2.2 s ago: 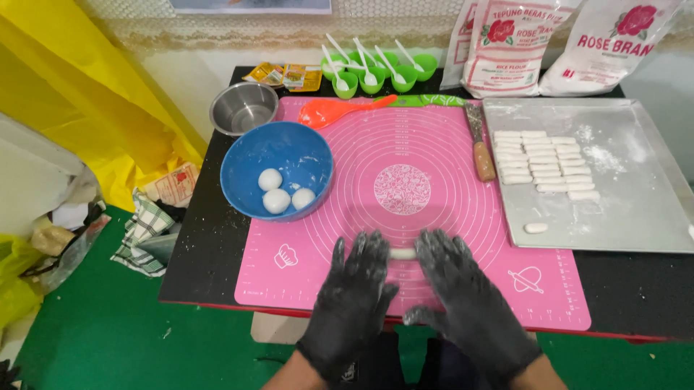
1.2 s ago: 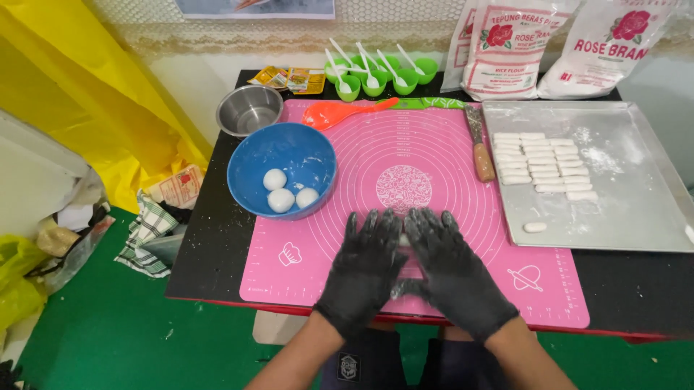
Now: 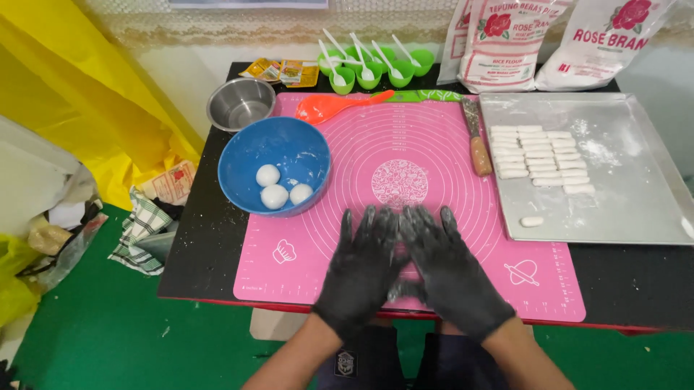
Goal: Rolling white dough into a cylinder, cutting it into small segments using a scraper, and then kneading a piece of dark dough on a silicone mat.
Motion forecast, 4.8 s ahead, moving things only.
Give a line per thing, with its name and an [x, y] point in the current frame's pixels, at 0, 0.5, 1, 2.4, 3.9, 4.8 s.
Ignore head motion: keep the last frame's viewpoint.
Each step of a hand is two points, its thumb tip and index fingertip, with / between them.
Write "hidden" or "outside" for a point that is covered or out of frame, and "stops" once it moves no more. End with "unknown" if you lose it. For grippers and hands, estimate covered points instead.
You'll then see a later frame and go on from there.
white dough rope: hidden hidden [396, 254] [399, 255] [411, 252] [418, 243]
left hand: [407, 257]/[404, 219] [407, 290]/[401, 243] [402, 305]/[392, 256] [404, 313]/[397, 267] [416, 307]/[407, 259] [409, 281]/[410, 245]
right hand: [390, 285]/[399, 226] [390, 328]/[401, 251] [393, 345]/[399, 263] [390, 346]/[400, 264] [442, 292]/[459, 227] [452, 269]/[459, 229]

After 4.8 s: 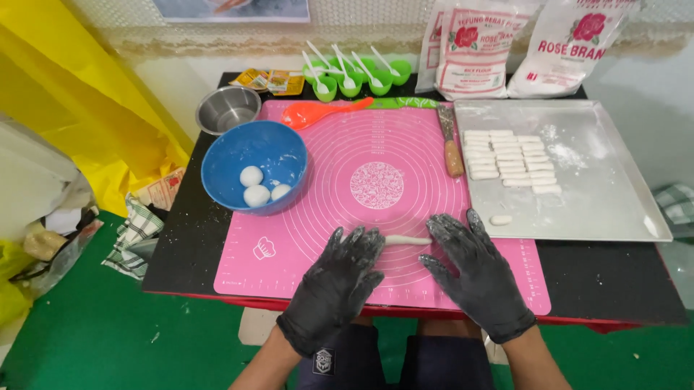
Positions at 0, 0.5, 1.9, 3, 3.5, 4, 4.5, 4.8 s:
metal scraper with wooden handle: [450, 141] hidden [471, 143] [450, 157] [438, 159] [427, 172] [435, 159] [429, 161]
left hand: [381, 273]/[381, 238] [354, 250]/[348, 218] [368, 246]/[373, 213] [399, 192]/[404, 182] [399, 200]/[407, 175] [401, 203]/[410, 174] [398, 199]/[409, 176] [394, 194]/[405, 175]
right hand: [423, 262]/[429, 224] [423, 261]/[427, 226] [484, 143]/[484, 126] [432, 164]/[435, 154] [426, 167]/[432, 159] [417, 180]/[422, 173] [422, 166]/[425, 163] [421, 168]/[425, 167]

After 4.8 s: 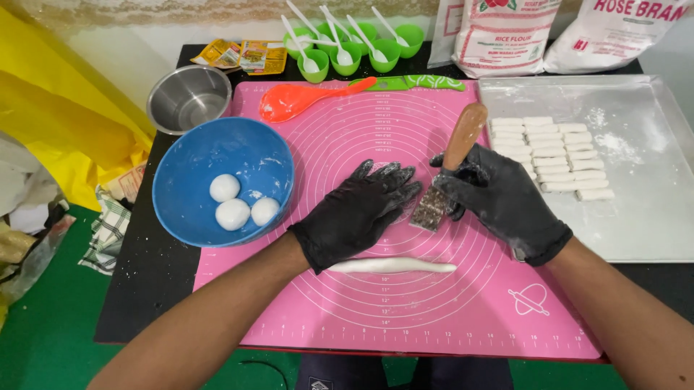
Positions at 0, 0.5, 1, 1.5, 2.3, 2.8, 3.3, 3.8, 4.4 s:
metal scraper with wooden handle: [449, 168] [454, 165] [446, 171] [453, 155] [464, 143] [458, 144] [429, 162] [402, 190] [442, 164]
left hand: [407, 214]/[420, 188] [409, 215]/[420, 188] [407, 212]/[419, 190] [397, 185]/[405, 163] [401, 180]/[405, 161] [399, 175]/[395, 162] [398, 173]/[399, 157] [403, 182]/[403, 159] [409, 184]/[406, 170]
right hand: [441, 181]/[446, 179] [446, 178]/[445, 165] [439, 188]/[440, 172] [444, 166]/[445, 154] [452, 158]/[455, 143] [442, 162]/[450, 139] [429, 178]/[433, 152] [399, 214]/[397, 181] [438, 180]/[442, 170]

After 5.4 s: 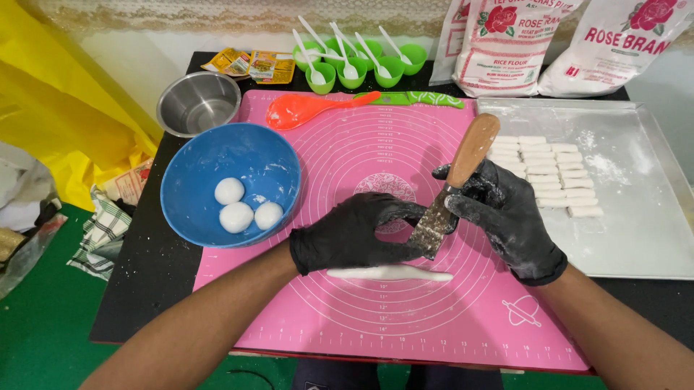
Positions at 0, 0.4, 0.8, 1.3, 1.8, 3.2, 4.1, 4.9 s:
white dough rope: [390, 272] [390, 272] [390, 272] [390, 272] [390, 272] [443, 279] [389, 276] [389, 276]
metal scraper with wooden handle: [452, 185] [442, 210] [450, 221] [452, 222] [456, 218] [464, 215] [449, 219] [431, 227]
left hand: [427, 254]/[429, 224] [433, 284]/[439, 219] [428, 289]/[440, 234] [426, 282]/[435, 232] [428, 279]/[440, 227] [426, 298]/[418, 278] [419, 260]/[402, 251] [413, 266]/[400, 254]
right hand: [449, 199]/[452, 176] [438, 225]/[439, 199] [444, 235]/[441, 214] [443, 234]/[441, 218] [446, 228]/[445, 220] [456, 227]/[454, 211] [439, 232]/[436, 211] [419, 239]/[417, 223]

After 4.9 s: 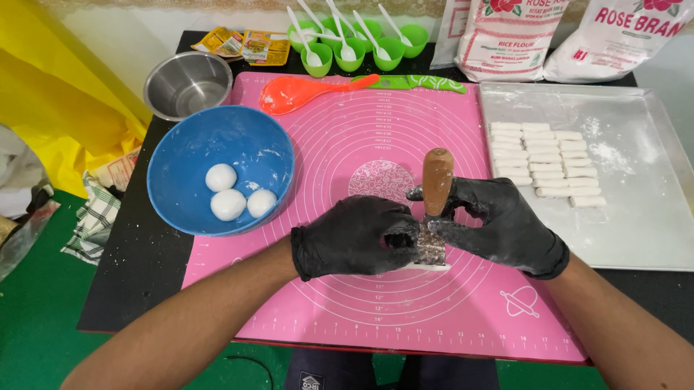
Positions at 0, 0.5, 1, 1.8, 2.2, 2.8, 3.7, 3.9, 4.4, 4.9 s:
metal scraper with wooden handle: [434, 214] [441, 220] [439, 231] [439, 240] [438, 243] [433, 249] [436, 218] [427, 231] [416, 238] [416, 240]
left hand: [414, 254]/[400, 243] [417, 243]/[407, 234] [417, 242]/[407, 232] [418, 244]/[406, 233] [418, 247]/[406, 234] [417, 248]/[406, 238] [406, 230]/[402, 219] [400, 241]/[395, 231] [401, 242]/[387, 236] [398, 245]/[387, 238]
right hand: [421, 227]/[419, 210] [438, 239]/[438, 204] [434, 250]/[432, 224] [431, 260]/[429, 234] [433, 260]/[434, 240] [428, 262]/[429, 243] [440, 238]/[443, 211] [433, 251]/[433, 222] [420, 254]/[420, 229] [422, 256]/[421, 229]

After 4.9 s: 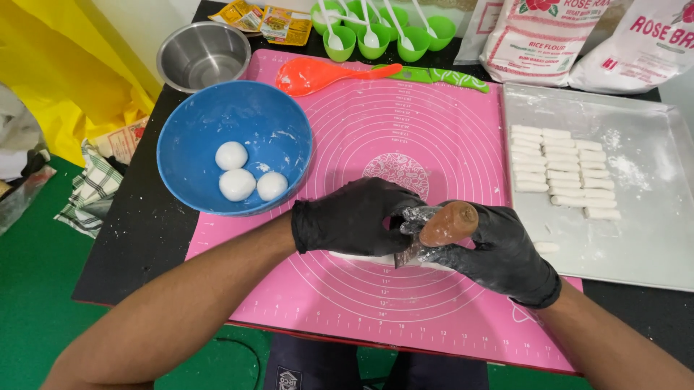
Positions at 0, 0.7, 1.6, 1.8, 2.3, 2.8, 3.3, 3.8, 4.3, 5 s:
metal scraper with wooden handle: [428, 236] [426, 238] [412, 242] [412, 233] [463, 201] [403, 214] [399, 221] [393, 224] [387, 231] [380, 238]
left hand: [411, 239]/[401, 232] [413, 243]/[402, 234] [406, 247]/[394, 235] [403, 216]/[405, 214] [412, 185]/[421, 192] [408, 192]/[420, 168] [411, 199]/[425, 176] [409, 200]/[421, 176] [415, 185]/[418, 190] [416, 179]/[416, 191]
right hand: [433, 254]/[435, 226] [432, 254]/[436, 226] [414, 256]/[416, 228] [415, 248]/[421, 222] [449, 224]/[454, 184] [398, 244]/[405, 201] [398, 243]/[406, 205] [393, 243]/[399, 211] [382, 250]/[390, 218] [374, 257]/[384, 225]

